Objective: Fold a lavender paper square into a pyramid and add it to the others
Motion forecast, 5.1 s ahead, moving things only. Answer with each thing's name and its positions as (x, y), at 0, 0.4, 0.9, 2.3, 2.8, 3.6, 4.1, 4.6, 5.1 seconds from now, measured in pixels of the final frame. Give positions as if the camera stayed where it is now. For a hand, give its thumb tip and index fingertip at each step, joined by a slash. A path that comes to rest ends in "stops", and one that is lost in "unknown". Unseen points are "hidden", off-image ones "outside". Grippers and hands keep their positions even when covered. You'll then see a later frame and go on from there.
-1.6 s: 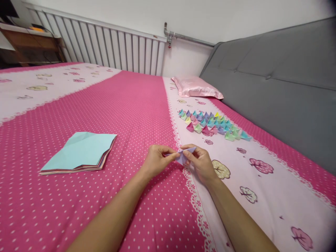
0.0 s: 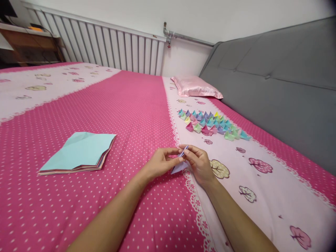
lavender folded paper: (181, 162) (181, 161) (180, 158) (173, 147) (176, 151) (176, 155) (176, 150) (176, 153) (177, 156)
left hand: (185, 160)/(188, 153) (185, 158)/(185, 154) (184, 161)/(182, 150) (175, 153)/(171, 143) (174, 156)/(178, 142) unknown
right hand: (185, 150)/(181, 146) (183, 152)/(179, 144) (183, 157)/(177, 145) (179, 157)/(179, 150) (175, 158)/(176, 153) (178, 155)/(178, 153) (174, 158)/(176, 150) (184, 154)/(177, 147) (183, 154)/(180, 149)

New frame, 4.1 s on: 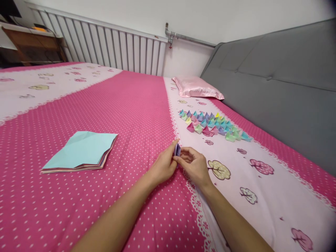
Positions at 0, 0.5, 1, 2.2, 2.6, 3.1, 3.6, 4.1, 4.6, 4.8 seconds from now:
lavender folded paper: (177, 150) (177, 153) (178, 156) (175, 160) (173, 161) (173, 162) (174, 161) stops
left hand: (176, 159)/(180, 140) (175, 155)/(177, 138) (176, 160)/(182, 145) (172, 157)/(172, 157) (172, 161)/(172, 155) (172, 163)/(172, 153) (173, 167)/(170, 157) (171, 162)/(172, 162) (168, 156)/(167, 161) (168, 156)/(165, 161)
right hand: (175, 158)/(177, 150) (185, 154)/(179, 147) (184, 154)/(181, 149) (178, 160)/(175, 154) (176, 163)/(173, 159) (173, 166)/(173, 156) (177, 168)/(177, 168) (178, 166)/(176, 161) (179, 158)/(178, 160) (178, 158)/(178, 159)

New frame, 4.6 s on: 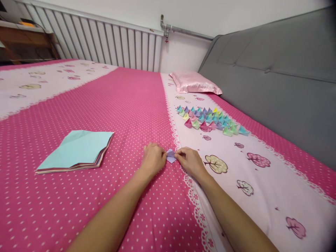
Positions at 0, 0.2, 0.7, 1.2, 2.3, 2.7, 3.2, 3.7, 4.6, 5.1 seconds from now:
lavender folded paper: (171, 155) (171, 155) (170, 156) (171, 155) (169, 156) (171, 157) (173, 156) (178, 154) (181, 154) (177, 159)
left hand: (165, 152)/(164, 158) (165, 153)/(163, 158) (161, 154)/(159, 157) (163, 154)/(165, 158) (160, 158)/(161, 161) (171, 155)/(169, 160) (170, 151)/(171, 155) (172, 154)/(176, 154) (175, 157)/(177, 157) (175, 160)/(175, 166)
right hand: (177, 155)/(175, 157) (176, 155)/(175, 156) (173, 153)/(176, 156) (174, 152)/(175, 153) (171, 152)/(168, 151) (172, 151)/(169, 151) (175, 148)/(172, 145) (180, 146)/(179, 150) (181, 145)/(180, 150) (176, 152)/(176, 156)

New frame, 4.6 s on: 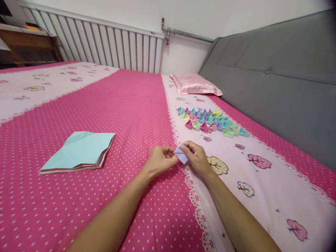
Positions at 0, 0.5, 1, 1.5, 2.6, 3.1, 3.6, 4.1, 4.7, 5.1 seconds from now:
lavender folded paper: (181, 155) (178, 160) (180, 158) (175, 148) (174, 152) (179, 151) (178, 150) (175, 147) (176, 149) (178, 150)
left hand: (176, 158)/(178, 158) (175, 161)/(176, 167) (181, 161)/(180, 164) (176, 148)/(175, 155) (176, 149)/(173, 148) (180, 156)/(178, 154) (177, 153)/(178, 153) (179, 150)/(175, 145) (178, 151)/(179, 148) (177, 150)/(178, 148)
right hand: (181, 146)/(181, 151) (177, 153)/(176, 157) (180, 150)/(180, 154) (181, 148)/(183, 142) (178, 151)/(177, 147) (184, 145)/(183, 152) (181, 147)/(178, 146) (180, 150)/(175, 147) (182, 149)/(177, 147) (181, 150)/(179, 148)

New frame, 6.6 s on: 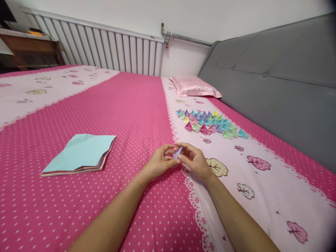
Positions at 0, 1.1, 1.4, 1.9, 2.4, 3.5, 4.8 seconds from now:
lavender folded paper: (177, 154) (178, 158) (174, 153) (175, 149) (174, 156) (173, 152) (173, 159)
left hand: (183, 160)/(179, 149) (181, 161)/(186, 160) (174, 158)/(178, 146) (180, 154)/(171, 135) (181, 160)/(179, 144) (177, 155)/(177, 152) (170, 157)/(171, 159)
right hand: (178, 155)/(175, 145) (179, 157)/(174, 143) (181, 157)/(173, 147) (179, 154)/(174, 151) (177, 154)/(175, 155) (177, 154)/(175, 151) (175, 158)/(173, 160)

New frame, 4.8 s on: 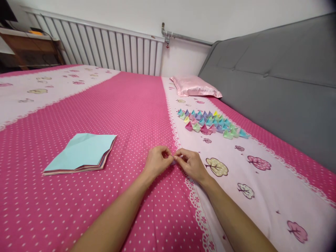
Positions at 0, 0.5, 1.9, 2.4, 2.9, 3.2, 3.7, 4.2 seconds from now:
lavender folded paper: (174, 159) (175, 159) (172, 159) (170, 159) (171, 157) (173, 158) (169, 158) (172, 150)
left hand: (170, 157)/(172, 158) (170, 156)/(171, 158) (162, 154)/(166, 155) (162, 158)/(168, 160) (169, 159)/(169, 163) (168, 159)/(170, 160) (166, 159)/(170, 161) (171, 149)/(172, 140)
right hand: (175, 157)/(174, 159) (176, 156)/(175, 160) (181, 159)/(178, 158) (179, 161)/(171, 161) (175, 159)/(174, 166) (174, 159)/(171, 158) (172, 159)/(169, 159) (175, 152)/(173, 151)

